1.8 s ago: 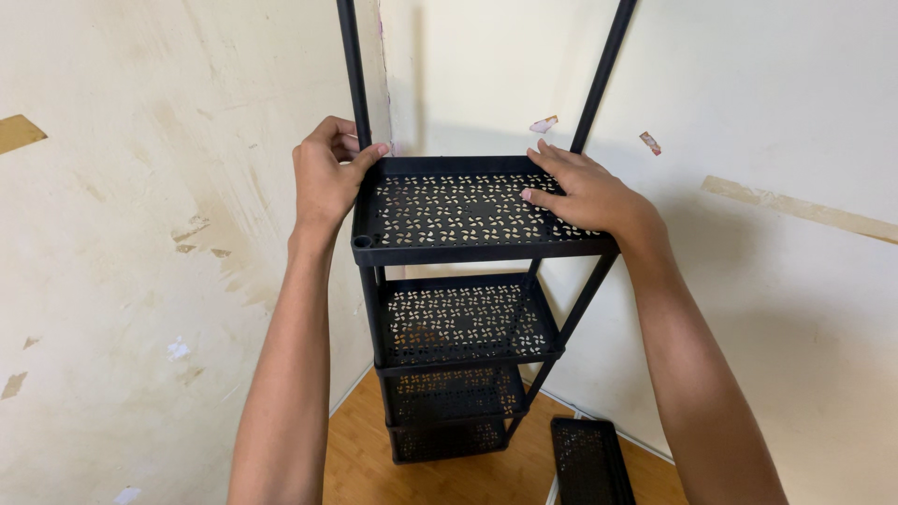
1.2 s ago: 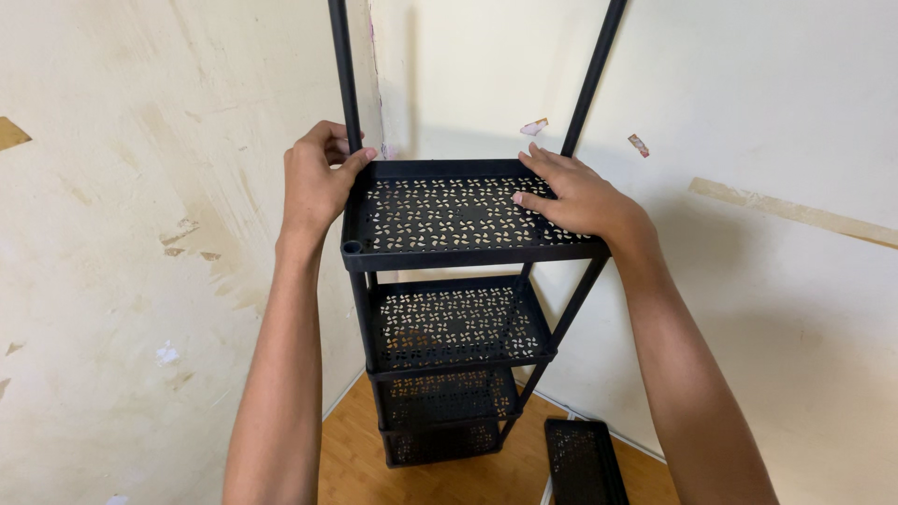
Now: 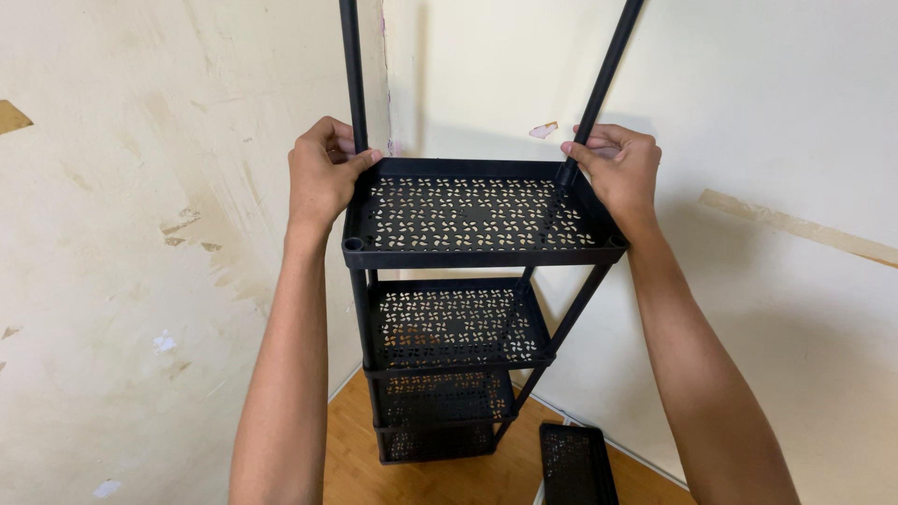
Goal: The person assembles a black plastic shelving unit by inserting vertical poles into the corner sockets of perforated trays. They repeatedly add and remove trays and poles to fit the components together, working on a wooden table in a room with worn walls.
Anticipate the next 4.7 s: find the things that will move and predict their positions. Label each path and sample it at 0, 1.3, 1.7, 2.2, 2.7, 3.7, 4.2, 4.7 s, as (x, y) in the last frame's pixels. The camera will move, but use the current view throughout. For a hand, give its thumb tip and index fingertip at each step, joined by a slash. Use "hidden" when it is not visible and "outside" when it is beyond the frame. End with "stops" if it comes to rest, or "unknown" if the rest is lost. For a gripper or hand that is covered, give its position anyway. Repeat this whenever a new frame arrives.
black plastic pole: (355, 73) (473, 77) (509, 132) (564, 179) (598, 242) (618, 405) (620, 469) (619, 483)
left hand: (376, 153)/(358, 147) (384, 142)/(391, 127) (411, 169)/(424, 157) (490, 206)/(494, 180) (595, 280)/(586, 266) (661, 427)/(629, 391) (640, 470)/(621, 446) (633, 481)/(617, 461)
right hand: (566, 145)/(577, 133) (584, 123)/(603, 74) (617, 130)/(623, 89) (692, 179)/(692, 163) (746, 259)/(719, 248) (673, 465)/(658, 440) (654, 496)/(650, 464) (645, 497)/(644, 469)

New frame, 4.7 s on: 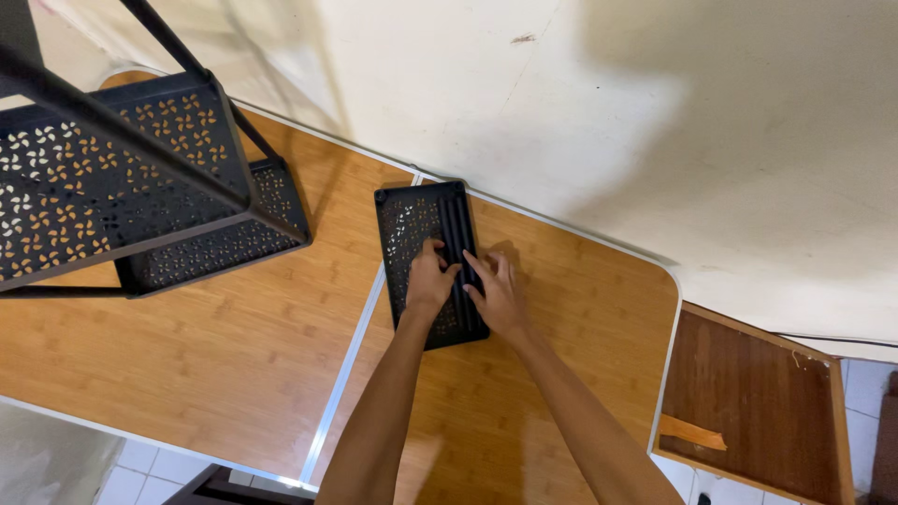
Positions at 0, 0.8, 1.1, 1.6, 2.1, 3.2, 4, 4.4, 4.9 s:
black plastic pole: (457, 262) (425, 267) stops
left hand: (457, 268)/(439, 246) (387, 225)/(398, 186) (238, 211)/(250, 135) unknown
right hand: (467, 288)/(467, 253) (445, 229)/(440, 181) (349, 216)/(333, 103) unknown

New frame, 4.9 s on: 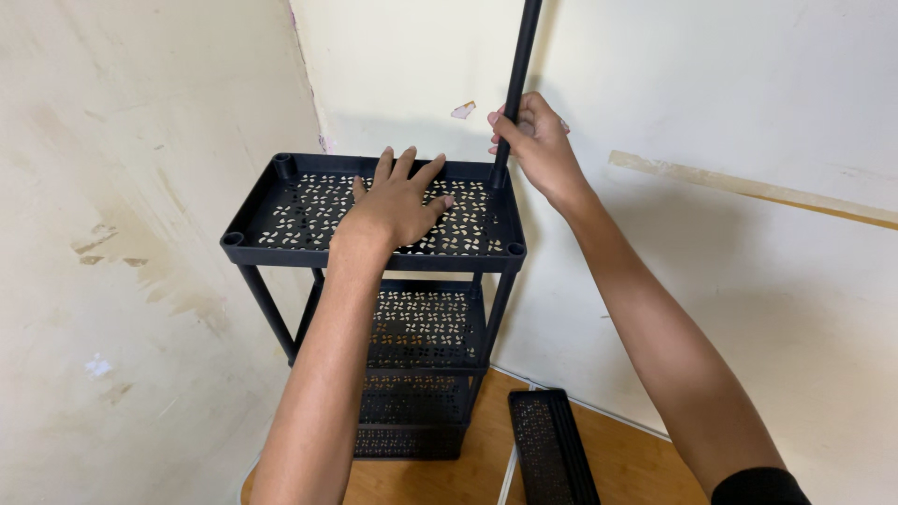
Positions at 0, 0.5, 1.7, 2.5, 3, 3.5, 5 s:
black plastic pole: (518, 73) (516, 71) (516, 60) (522, 41) (519, 39) (518, 41) (508, 35)
left hand: (452, 199)/(440, 159) (448, 197)/(435, 157) (449, 198)/(435, 159) (448, 197)/(436, 157) (446, 193)/(436, 155) (442, 194)/(435, 157) (432, 191)/(425, 153)
right hand: (493, 114)/(500, 117) (486, 146)/(514, 135) (492, 87)/(488, 107) (506, 77)/(493, 112) (482, 142)/(512, 129) (487, 142)/(508, 131) (479, 143)/(490, 123)

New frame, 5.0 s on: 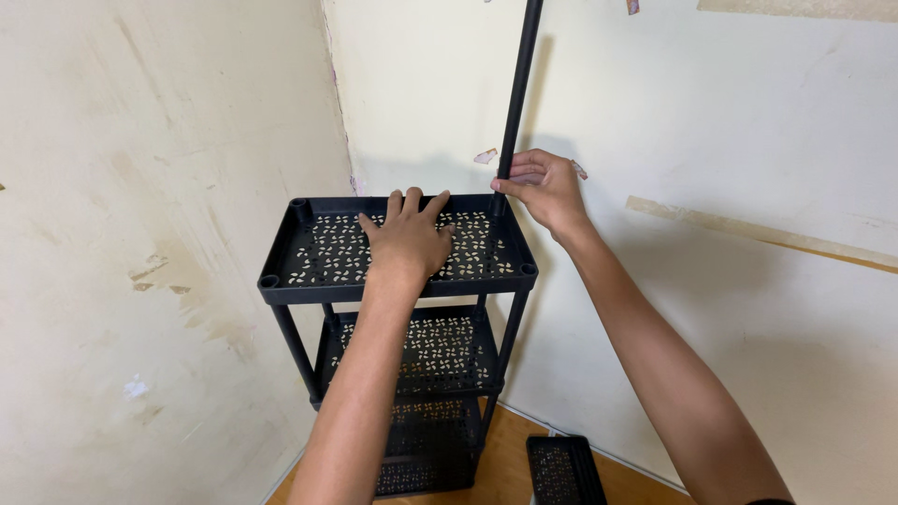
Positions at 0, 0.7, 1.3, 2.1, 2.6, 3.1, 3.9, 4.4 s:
black plastic pole: (519, 91) (513, 89) (514, 89) (514, 123) (511, 134) (509, 126) (502, 111) (528, 122)
left hand: (448, 228)/(442, 193) (339, 225)/(322, 189) (340, 225)/(322, 191) (348, 227)/(334, 193) (452, 245)/(426, 205) (442, 243)/(421, 218) (436, 242)/(418, 216) (446, 239)/(421, 222)
right hand: (492, 184)/(503, 166) (487, 185)/(496, 169) (486, 188)/(499, 173) (494, 177)/(509, 165) (489, 184)/(499, 167) (493, 182)/(504, 168) (487, 176)/(487, 155) (510, 179)/(525, 136)

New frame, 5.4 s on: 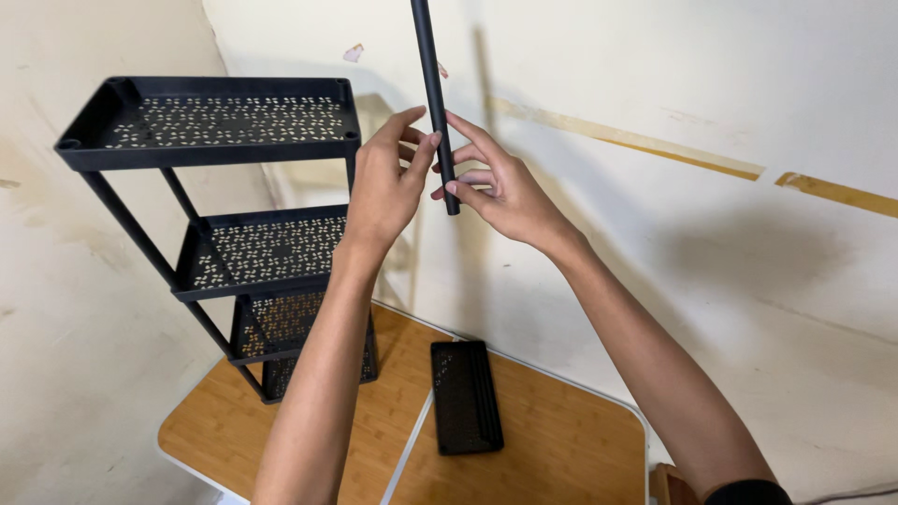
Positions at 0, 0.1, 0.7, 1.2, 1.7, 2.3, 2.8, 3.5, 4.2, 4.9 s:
black plastic pole: (435, 98) (453, 113) (500, 279) (509, 365) (526, 384) (522, 386) (506, 395) stops
left hand: (435, 137)/(423, 115) (458, 151)/(455, 143) (511, 296)/(501, 291) (522, 368)/(509, 358) (533, 386)/(520, 373) (531, 385)/(518, 367) (520, 374)/(522, 350) (469, 319)/(478, 297) (276, 239)/(284, 194) (157, 180)/(152, 139)
right hand: (454, 189)/(446, 113) (469, 202)/(463, 130) (525, 319)/(519, 289) (551, 387)/(543, 363) (548, 402)/(542, 379) (543, 407)/(537, 373) (541, 377)/(539, 353) (491, 304)/(486, 274) (319, 220)/(283, 178) (178, 178)/(193, 162)

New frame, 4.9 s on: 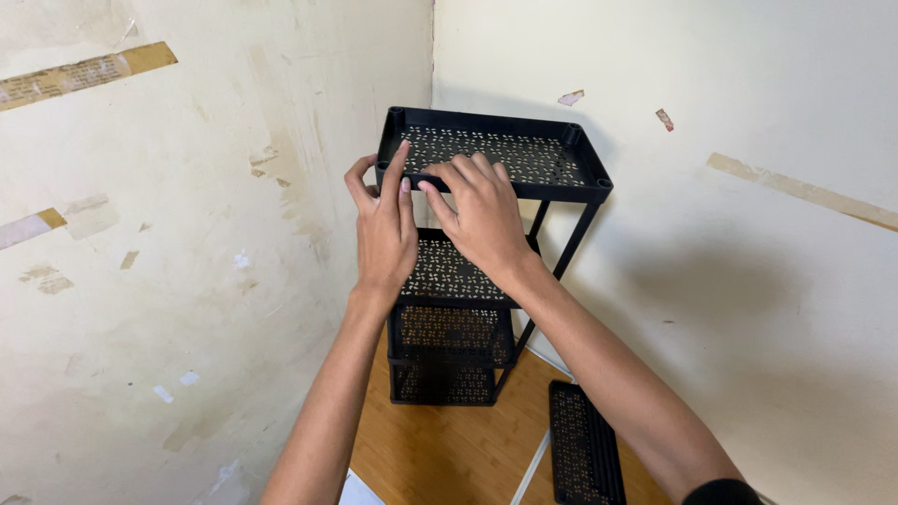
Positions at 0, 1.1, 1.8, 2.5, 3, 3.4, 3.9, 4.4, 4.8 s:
left hand: (402, 186)/(404, 149) (371, 181)/(397, 204) (368, 179)/(394, 207) (367, 176)/(397, 201) (371, 173)/(400, 201) (370, 168)/(383, 214) (373, 165)/(381, 221) (379, 158)/(354, 153) (487, 160)/(474, 161)
right hand: (422, 188)/(431, 174) (398, 193)/(405, 175) (397, 188)/(403, 175) (398, 188)/(405, 173) (398, 186)/(404, 173) (397, 181)/(404, 168) (401, 188)/(406, 171) (526, 177)/(524, 166) (565, 183)/(573, 158)

